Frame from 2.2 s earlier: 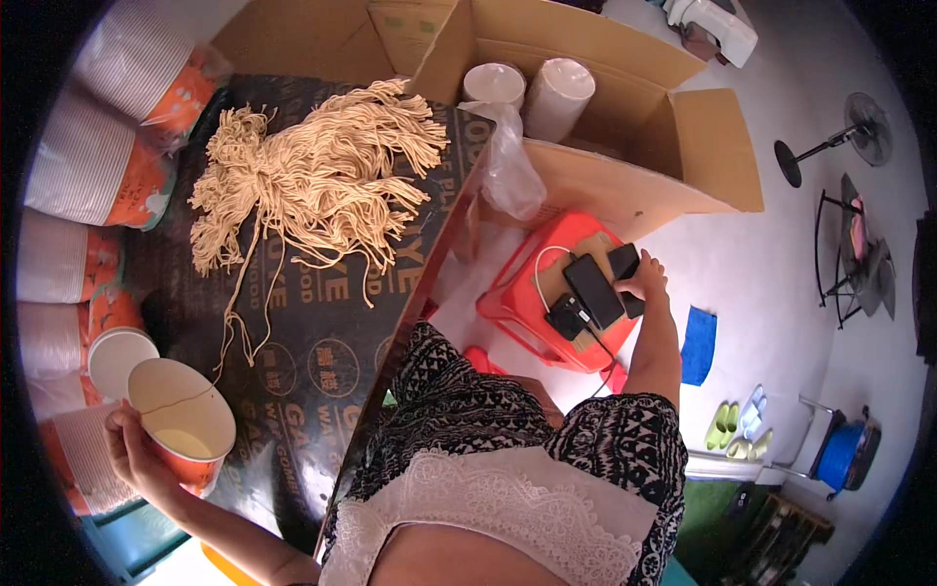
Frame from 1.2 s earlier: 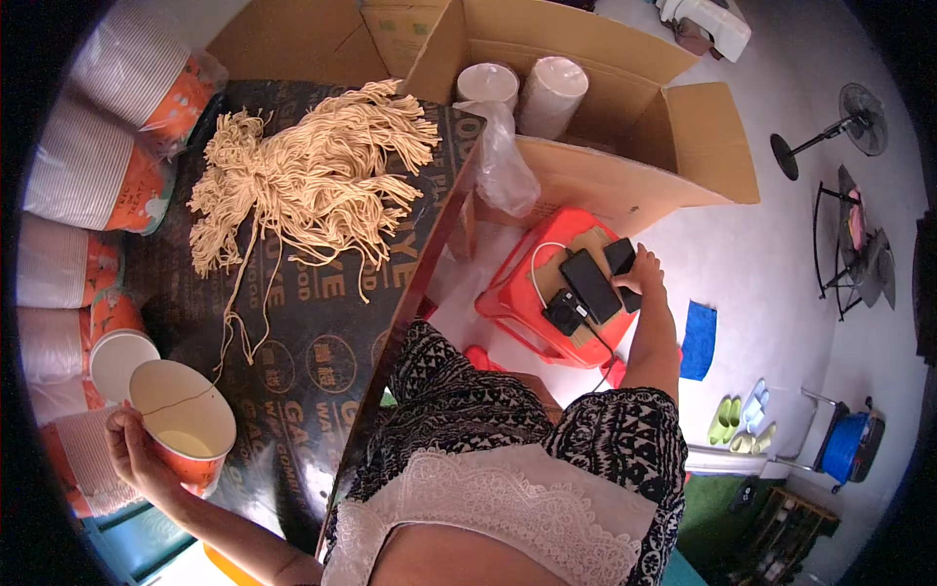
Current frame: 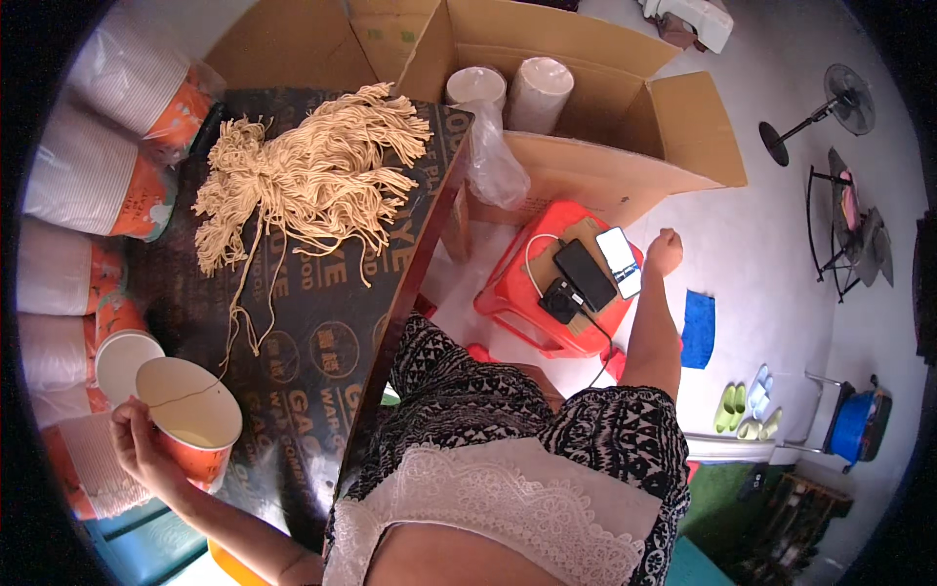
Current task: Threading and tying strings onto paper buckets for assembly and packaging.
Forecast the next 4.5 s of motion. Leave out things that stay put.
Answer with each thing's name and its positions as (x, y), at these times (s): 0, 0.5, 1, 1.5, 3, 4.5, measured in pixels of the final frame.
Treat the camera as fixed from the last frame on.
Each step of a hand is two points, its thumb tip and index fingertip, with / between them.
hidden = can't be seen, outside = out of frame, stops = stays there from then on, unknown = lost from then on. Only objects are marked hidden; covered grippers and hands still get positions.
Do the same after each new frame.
orange paper bucket: (189, 419) (187, 419) (184, 431) (186, 434) (177, 454) (175, 452)
single beige string: (190, 394) (186, 394) (202, 392) (158, 379) (157, 398) (144, 398)
left hand: (132, 407)/(137, 411) (132, 406)/(137, 411) (147, 399)/(148, 399) (145, 385)/(147, 387) (142, 406)/(145, 408) (145, 402)/(145, 402)
right hand: (670, 229)/(663, 232) (465, 175)/(452, 177) (163, 364)/(162, 362) (173, 386)/(171, 388) (163, 392)/(165, 392) (131, 385)/(132, 380)

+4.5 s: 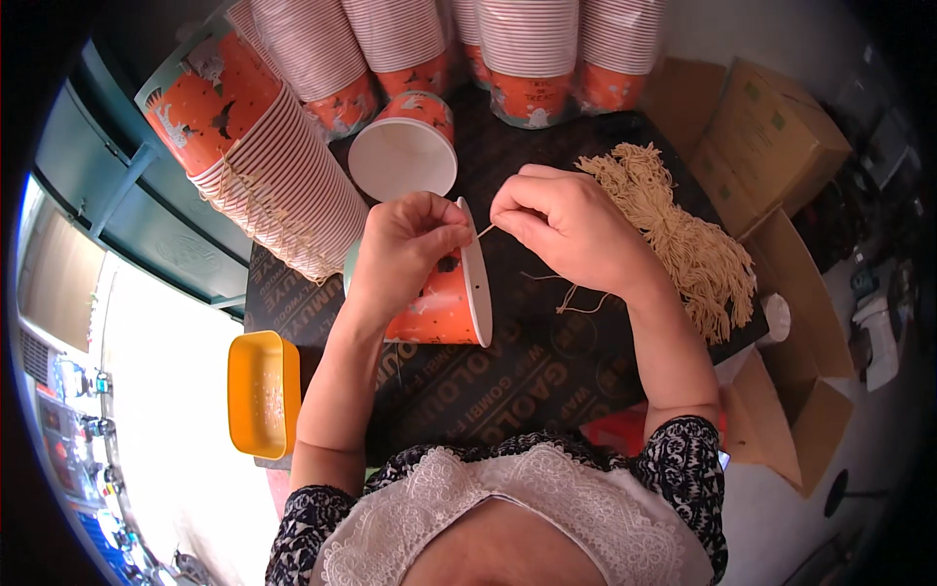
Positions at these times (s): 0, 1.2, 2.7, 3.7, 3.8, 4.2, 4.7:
orange paper bucket: (432, 289) (454, 292) (471, 295) (478, 303) stops
single beige string: (485, 231) (472, 216) (487, 219) (498, 230) stops
left hand: (464, 230)/(462, 229) (462, 225)/(466, 225) (483, 236)/(480, 235) stops
right hand: (508, 216)/(513, 215) (478, 226)/(468, 215) (497, 228)/(503, 230) (507, 258)/(515, 256) (509, 256)/(515, 254) (505, 247)/(508, 235) (506, 249)/(517, 247)

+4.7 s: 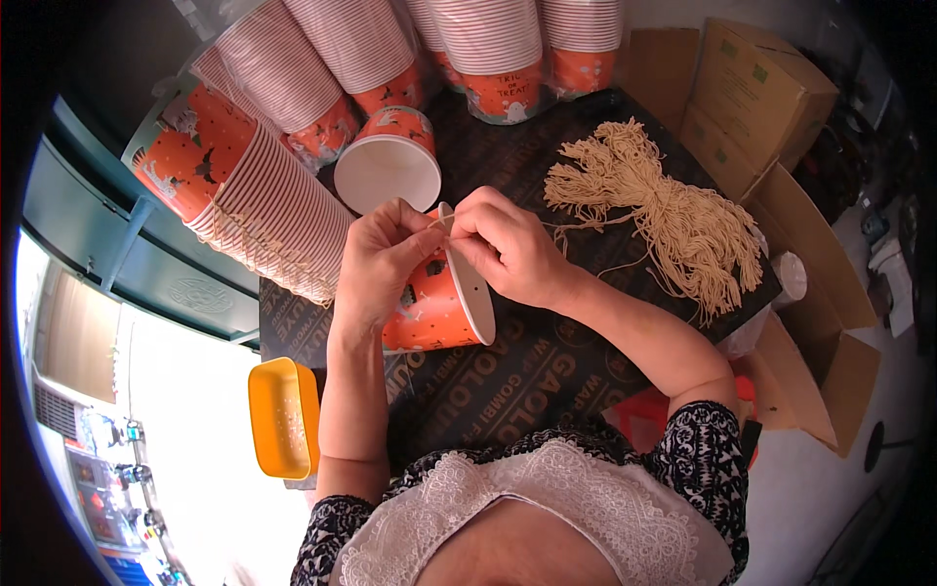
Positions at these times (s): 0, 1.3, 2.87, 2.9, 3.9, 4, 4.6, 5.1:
single beige string: (444, 220) (443, 234) (456, 210) (456, 211) (458, 229) stops
right hand: (460, 240)/(467, 236) (461, 244)/(460, 240) (473, 218)/(462, 209) (471, 220)/(459, 211) (472, 227)/(476, 234) (475, 228)/(479, 233) (486, 233)/(485, 232) (477, 230)/(464, 240)

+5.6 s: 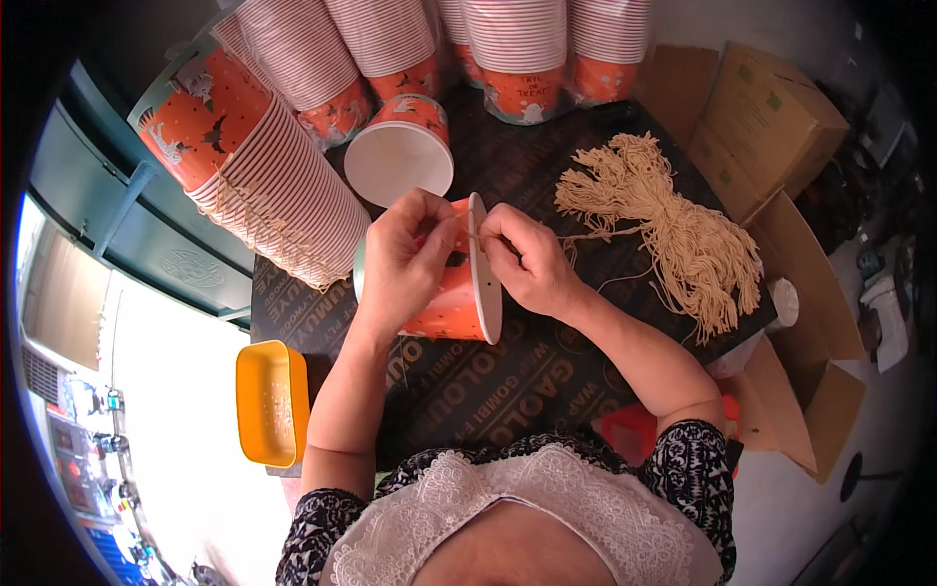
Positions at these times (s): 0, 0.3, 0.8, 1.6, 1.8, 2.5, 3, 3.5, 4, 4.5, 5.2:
orange paper bucket: (442, 284) (443, 287) (429, 323) (450, 343) (448, 332) (456, 366) (459, 352) (471, 295) (437, 298) (433, 262) (418, 252)
single beige string: (471, 236) (471, 233) (464, 235) (465, 259) (469, 258) (470, 244) (483, 254) (493, 238) (502, 242) (475, 209) (496, 200)
left hand: (453, 222)/(451, 222) (443, 220)/(441, 222) (437, 234)/(437, 239) (428, 254)/(430, 260) (436, 255)/(432, 266) (444, 233)/(444, 239) (453, 242)/(454, 243) (506, 374)/(521, 340) (504, 371)/(512, 347) (430, 230)/(405, 243) (373, 230)/(360, 241)
right hand: (489, 239)/(488, 240) (496, 238)/(494, 241) (488, 240)/(487, 249) (500, 262)/(500, 262) (501, 257)/(502, 264) (504, 269)/(499, 271) (519, 266)/(517, 273) (512, 249)/(511, 257) (512, 230)/(508, 242) (528, 232)/(525, 248) (656, 172)/(600, 172)

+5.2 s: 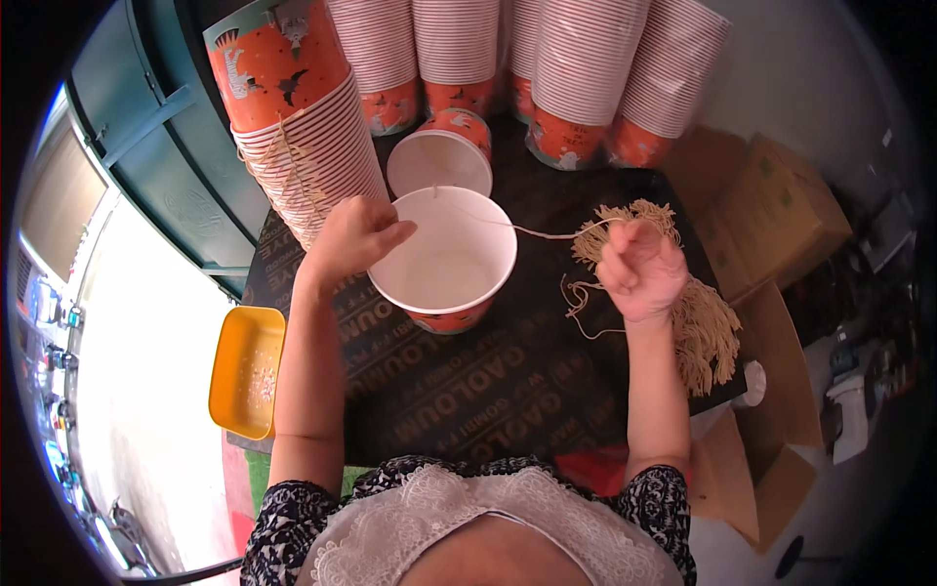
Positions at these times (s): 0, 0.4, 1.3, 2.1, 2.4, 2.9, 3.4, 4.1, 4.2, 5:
orange paper bucket: (442, 261) (450, 273) (398, 310) (385, 317) (387, 310) (395, 298) (386, 292) stops
single beige string: (534, 233) (527, 266) (474, 284) (481, 298) (485, 300) (479, 306) (495, 315) (476, 302) (476, 307) (483, 330)
left hand: (406, 229)/(388, 235) (419, 322)/(425, 293) (413, 274)/(426, 214) (452, 330)/(447, 302) (457, 316)/(455, 297) (457, 311)/(473, 285) (447, 290)/(463, 258) (465, 307)/(460, 300) (461, 304)/(456, 300) (457, 299)/(450, 294)
right hand: (678, 243)/(633, 232) (609, 248)/(574, 254) (494, 307)/(484, 301) (579, 235)/(530, 276) (566, 243)/(517, 291) (568, 248)/(518, 306) (532, 375)/(558, 330) (506, 331)/(509, 312) (504, 311)/(502, 299) (478, 289)/(478, 290)

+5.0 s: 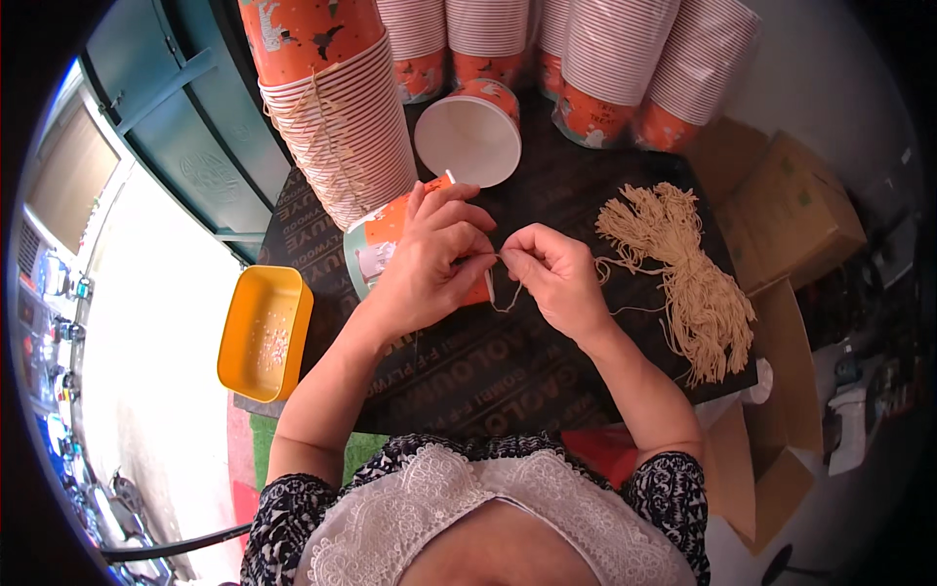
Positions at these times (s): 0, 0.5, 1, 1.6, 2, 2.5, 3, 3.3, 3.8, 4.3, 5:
orange paper bucket: (414, 249) (416, 249) (411, 251) (410, 254) (410, 250) (442, 248) (469, 281) (470, 289) (462, 286) (455, 282) (462, 278)
single beige string: (509, 297) (499, 290) (498, 294) (492, 316) (484, 309) (507, 279) (449, 343) (432, 365) (420, 374) stops
left hand: (485, 264)/(478, 258) (420, 254)/(444, 210) (439, 305)/(424, 191) (441, 303)/(425, 193) (437, 311)/(426, 194) (431, 313)/(414, 191) (445, 338)/(379, 221) (449, 324)/(374, 221) (443, 307)/(355, 245) (437, 302)/(347, 277) (449, 324)/(372, 248)
right hand: (506, 255)/(506, 257) (509, 250)/(507, 259) (493, 255)/(492, 262) (474, 260)/(473, 268) (483, 259)/(484, 269) (511, 257)/(507, 272) (472, 327)/(478, 329) (453, 352)/(459, 349) (441, 361)/(450, 357) (443, 356)/(448, 352) (446, 363)/(455, 357)

